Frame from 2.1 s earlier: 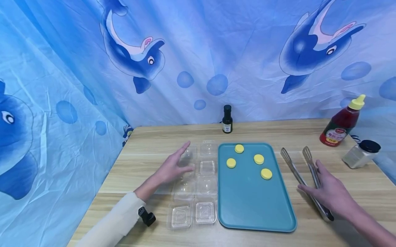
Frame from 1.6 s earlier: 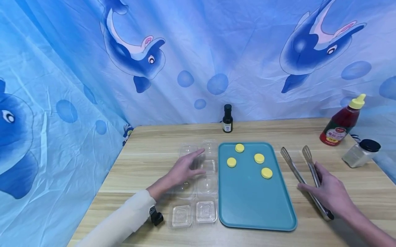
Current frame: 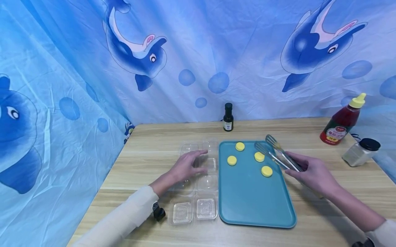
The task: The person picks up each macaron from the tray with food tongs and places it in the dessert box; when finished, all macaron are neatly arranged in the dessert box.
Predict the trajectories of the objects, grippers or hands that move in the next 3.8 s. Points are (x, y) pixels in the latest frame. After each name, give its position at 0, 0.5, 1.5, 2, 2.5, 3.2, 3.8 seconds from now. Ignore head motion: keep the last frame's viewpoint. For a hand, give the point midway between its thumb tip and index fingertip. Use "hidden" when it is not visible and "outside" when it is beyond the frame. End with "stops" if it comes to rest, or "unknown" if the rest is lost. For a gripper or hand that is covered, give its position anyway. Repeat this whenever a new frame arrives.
metal food tongs: (287, 163) (270, 159) (261, 156) (261, 156) (253, 157) (236, 164) (231, 164)
yellow macaron: (240, 146) (240, 146) (240, 146) (239, 146) (229, 148) (211, 158) (208, 162)
right hand: (284, 162) (267, 161) (260, 158) (260, 157) (252, 159) (234, 168) (229, 167)

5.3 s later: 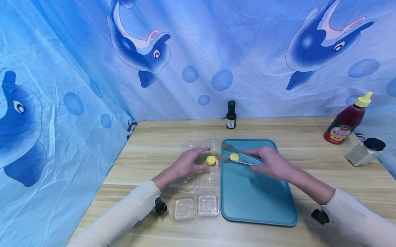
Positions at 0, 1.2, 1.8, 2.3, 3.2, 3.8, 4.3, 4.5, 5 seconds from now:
metal food tongs: (246, 158) (259, 163) (259, 164) (258, 163) (257, 159) (240, 156) (219, 160) (215, 160) (211, 160)
yellow macaron: (234, 158) (234, 158) (234, 158) (234, 157) (232, 154) (214, 151) (195, 158) (190, 160) (188, 161)
left hand: (206, 159) (187, 156) (184, 159) stops
right hand: (244, 161) (258, 167) (258, 168) (259, 167) (257, 162) (238, 157) (216, 162) (209, 163) (205, 163)

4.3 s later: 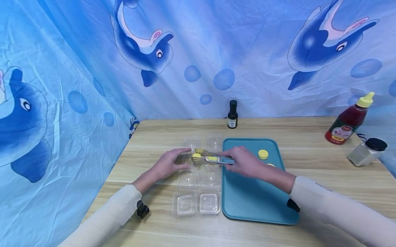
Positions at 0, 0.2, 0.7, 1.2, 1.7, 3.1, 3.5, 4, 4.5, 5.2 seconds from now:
metal food tongs: (220, 159) (216, 159) (213, 159) (212, 159) (213, 159) (256, 157) (277, 158) (286, 160) (287, 162) (288, 163)
left hand: (187, 159) (187, 160) (187, 159) (186, 159) (187, 159) (187, 159) (188, 157) (196, 171) (201, 199) (203, 203)
right hand: (218, 161) (211, 162) (207, 162) (205, 163) (206, 162) (253, 160) (276, 161) (288, 164) (290, 166) (289, 167)

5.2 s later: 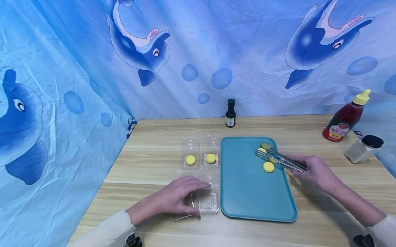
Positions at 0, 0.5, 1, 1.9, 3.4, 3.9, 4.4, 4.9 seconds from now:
metal food tongs: (286, 161) (286, 161) (279, 161) (252, 188) (237, 199) (235, 199) (237, 199) (239, 198)
yellow macaron: (262, 152) (262, 152) (254, 152) (219, 186) (206, 200) (205, 202) (205, 202) (208, 201)
right hand: (287, 165) (287, 165) (281, 165) (248, 191) (232, 201) (229, 200) (231, 201) (234, 200)

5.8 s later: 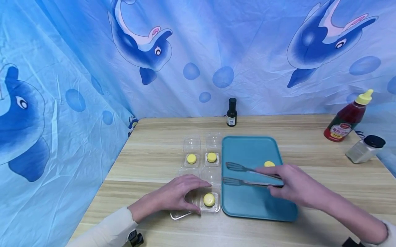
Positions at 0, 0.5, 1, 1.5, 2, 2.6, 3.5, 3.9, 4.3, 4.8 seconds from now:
metal food tongs: (262, 178) (280, 166) (288, 170) (292, 172) (294, 172) (295, 172) (273, 174) (247, 180) (223, 189) (213, 193)
yellow macaron: (269, 165) (269, 165) (269, 165) (269, 165) (270, 165) (269, 165) (244, 170) (218, 180) (195, 195) (185, 199)
clear plastic dessert box: (184, 200) (184, 200) (184, 196) (185, 195) (185, 194) stops
left hand: (202, 201) (201, 199) (188, 198) (182, 203) (183, 205) (183, 203) stops
right hand: (258, 182) (280, 169) (290, 171) (294, 175) (296, 176) (298, 176) (272, 177) (245, 182) (220, 191) (208, 194)

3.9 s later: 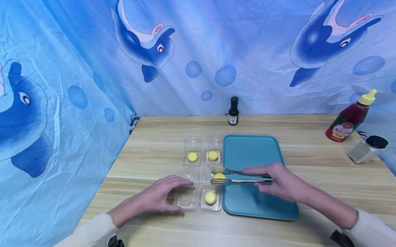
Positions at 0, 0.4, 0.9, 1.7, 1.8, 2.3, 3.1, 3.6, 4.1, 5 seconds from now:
metal food tongs: (249, 178) (224, 188) (214, 191) (212, 190) (212, 190) (216, 189) (244, 173) (282, 155) (303, 159) (308, 166)
yellow macaron: (220, 178) (197, 193) (187, 197) stops
right hand: (246, 181) (221, 189) (209, 192) (206, 193) (207, 192) (212, 191) (243, 175) (284, 157) (305, 157) (310, 161)

